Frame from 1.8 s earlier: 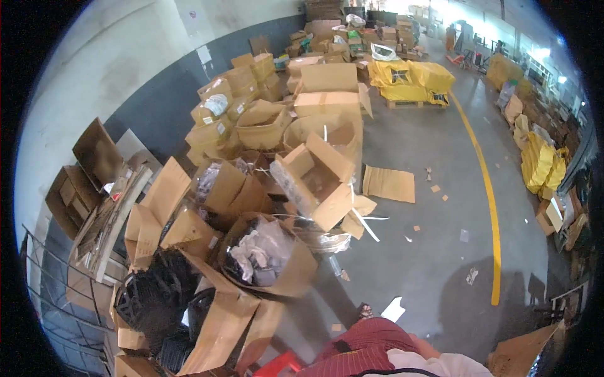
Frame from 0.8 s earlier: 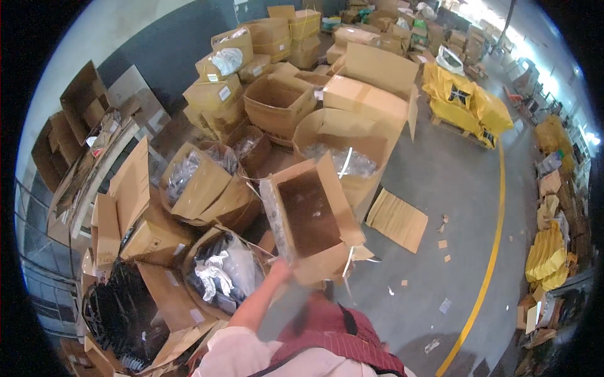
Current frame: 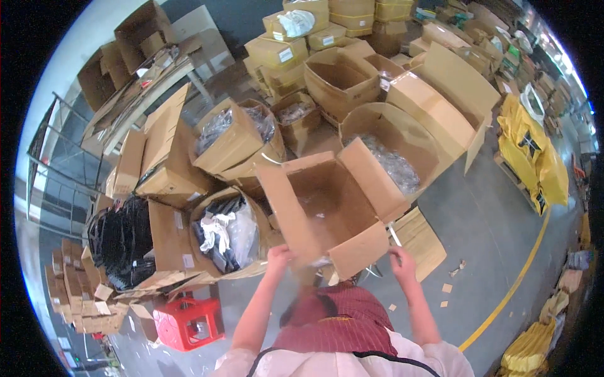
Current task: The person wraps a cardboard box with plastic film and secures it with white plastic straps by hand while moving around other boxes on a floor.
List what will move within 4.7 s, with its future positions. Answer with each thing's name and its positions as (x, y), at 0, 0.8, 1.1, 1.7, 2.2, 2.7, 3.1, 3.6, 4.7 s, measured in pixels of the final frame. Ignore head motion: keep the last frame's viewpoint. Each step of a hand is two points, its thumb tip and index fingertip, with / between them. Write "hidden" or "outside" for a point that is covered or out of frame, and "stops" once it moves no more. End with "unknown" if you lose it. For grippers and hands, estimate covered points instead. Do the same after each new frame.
cardboard box with printed dark band: (328, 207) (340, 209) (349, 204) (386, 209) (413, 210) (429, 221) (435, 240) (452, 248) (476, 235)
bunch of white plastic straps: (393, 236) (352, 229) (360, 221) (234, 241) (182, 234) (361, 188) (245, 176) (252, 208) (229, 203)
clear plastic film: hidden (338, 213) (352, 203) (394, 211) (416, 212) (431, 226) (440, 243) (457, 250) (481, 241)
left hand: (296, 254)/(297, 251) (292, 253)/(292, 245) (287, 254)/(281, 238) (186, 250)/(185, 258) (200, 253)/(204, 254) (344, 207)/(356, 210) (214, 179)/(216, 173) (287, 228)/(293, 225) (230, 197)/(235, 193)
right hand: (389, 259)/(391, 251) (398, 206)/(393, 206) (424, 210)/(416, 209) (459, 225)/(451, 223) (468, 225)/(462, 224) (484, 259)/(478, 254) (494, 272)/(488, 262) (500, 285)/(497, 273) (515, 278)/(514, 266)

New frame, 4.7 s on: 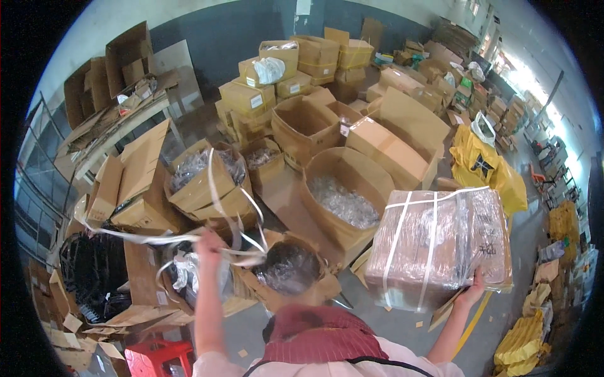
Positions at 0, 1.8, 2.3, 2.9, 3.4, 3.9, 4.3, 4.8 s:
cardboard box with printed dark band: (436, 247) outside outside outside outside outside outside outside
bunch of white plastic straps: (203, 238) outside outside outside hidden outside (114, 372) (97, 363)
clear plastic film: (442, 247) outside outside outside outside outside outside outside
left hand: (206, 231)/(210, 227) outside outside outside unknown
right hand: (480, 271)/(477, 263) outside/(251, 366) outside/(122, 376) unknown

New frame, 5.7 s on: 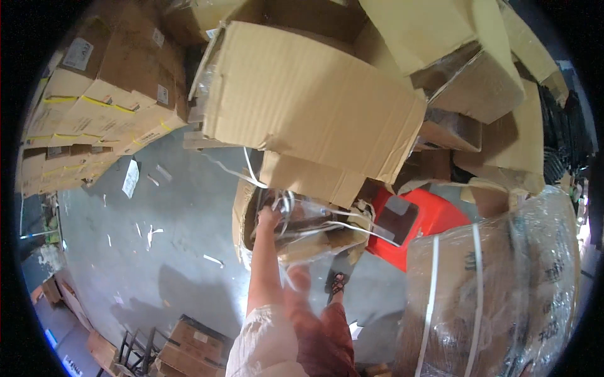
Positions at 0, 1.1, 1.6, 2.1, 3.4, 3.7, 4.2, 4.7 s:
cardboard box with printed dark band: (486, 292) (506, 347) (495, 363) (491, 362) (471, 322) (455, 315) (460, 332) (461, 326)
bunch of white plastic straps: (288, 205) (367, 373) stops
clear plastic film: (500, 292) (506, 347) (492, 363) outside (455, 363) (417, 341) (426, 357) (429, 346)
left hand: (281, 216)/(273, 213) (518, 335)/(537, 300) (502, 359)/(508, 351) outside outside outside (453, 353)/(475, 342) (441, 336)/(449, 332)
right hand: (528, 365)/(528, 359) (520, 372)/(510, 355) outside/(501, 362) outside/(498, 354) (494, 343)/(491, 336) (497, 323)/(491, 316) (499, 299)/(507, 293) (461, 333)/(460, 333)

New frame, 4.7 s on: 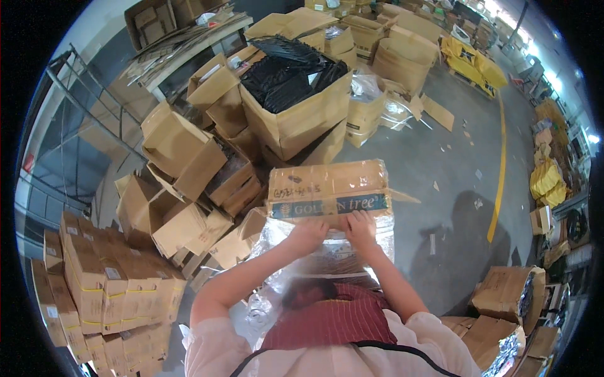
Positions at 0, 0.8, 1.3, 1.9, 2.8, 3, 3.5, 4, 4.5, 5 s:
cardboard box with printed dark band: (330, 219) (298, 218) (319, 225) (344, 211) (313, 202) (312, 200) (331, 205) (326, 206) (323, 202) (297, 220)
clear plastic film: (326, 250) (293, 256) (299, 248) (299, 251) (266, 244) (258, 237) (248, 215) (268, 222) (266, 218) (241, 201)
left hand: (320, 238)/(324, 231) (299, 223)/(306, 221) (243, 217)/(243, 218) (267, 222)/(269, 204) (319, 208)/(315, 211) (318, 215)/(322, 217) (220, 226)/(224, 226) (312, 217)/(311, 202) (314, 208)/(310, 208) (298, 211)/(296, 211)
right hand: (345, 220)/(349, 221) (334, 207)/(339, 209) (348, 224)/(363, 224) (359, 216)/(369, 212) (326, 211)/(326, 198) (338, 187)/(339, 179) (353, 164)/(357, 165) (320, 168)/(327, 172) (321, 209)/(327, 202) (306, 205)/(311, 201)

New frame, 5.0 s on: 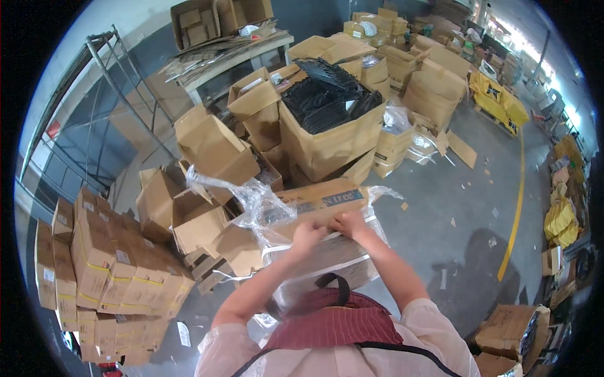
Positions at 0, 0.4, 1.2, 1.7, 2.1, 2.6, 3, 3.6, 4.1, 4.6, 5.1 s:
cardboard box with printed dark band: (321, 238) (327, 227) (314, 226) (317, 227) (325, 228) (324, 228) (325, 230) (328, 227) (315, 227) (318, 215) (315, 216)
clear plastic film: (269, 212) (279, 198) (261, 209) (264, 202) (268, 201) (268, 201) (277, 198) (271, 203) (279, 216) (263, 212) (263, 214)
left hand: (324, 229)/(321, 229) (247, 226)/(252, 220) (307, 236)/(302, 224) (311, 234)/(312, 228) (312, 220)/(310, 217) (314, 217)/(309, 215) (313, 232)/(314, 226) (329, 240)/(329, 240) (318, 273)/(319, 275) (298, 226)/(297, 225) (319, 233)/(317, 230)
right hand: (331, 225)/(336, 222) (359, 196)/(365, 200) (321, 202)/(334, 205) (331, 209)/(338, 207) (322, 237)/(317, 222) (328, 235)/(325, 223) (325, 246)/(322, 237) (324, 212)/(328, 217) (338, 181)/(342, 187) (310, 221)/(320, 215) (322, 231)/(318, 229)

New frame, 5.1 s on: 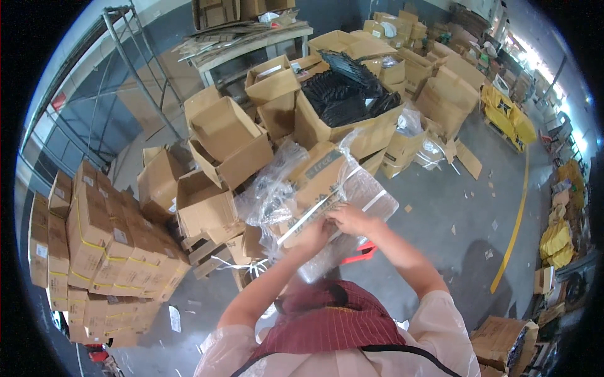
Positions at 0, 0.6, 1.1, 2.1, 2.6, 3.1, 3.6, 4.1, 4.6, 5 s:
cardboard box with printed dark band: (328, 209) (327, 215) (327, 212) (318, 219) (327, 225) (314, 223) (308, 235) (298, 236) (300, 230) (295, 225)
clear plastic film: (276, 203) (292, 208) (286, 207) (277, 208) (278, 211) (291, 225) (294, 230) (289, 230) (297, 235) (298, 231)
left hand: (332, 226)/(329, 223) (351, 259)/(353, 264) (247, 276)/(240, 271) (326, 257)/(327, 246) (321, 270)/(322, 264) (297, 215)/(290, 212) (325, 227)/(330, 217) (325, 205)/(327, 196) (321, 205)/(316, 197) (313, 209)/(314, 202)
right hand: (334, 225)/(330, 223) (350, 192)/(350, 194) (345, 185)/(350, 191) (354, 172)/(359, 177) (381, 165)/(386, 180) (348, 165)/(354, 181) (355, 169)/(356, 186) (338, 219)/(340, 214) (321, 226)/(321, 213) (318, 225)/(321, 222)

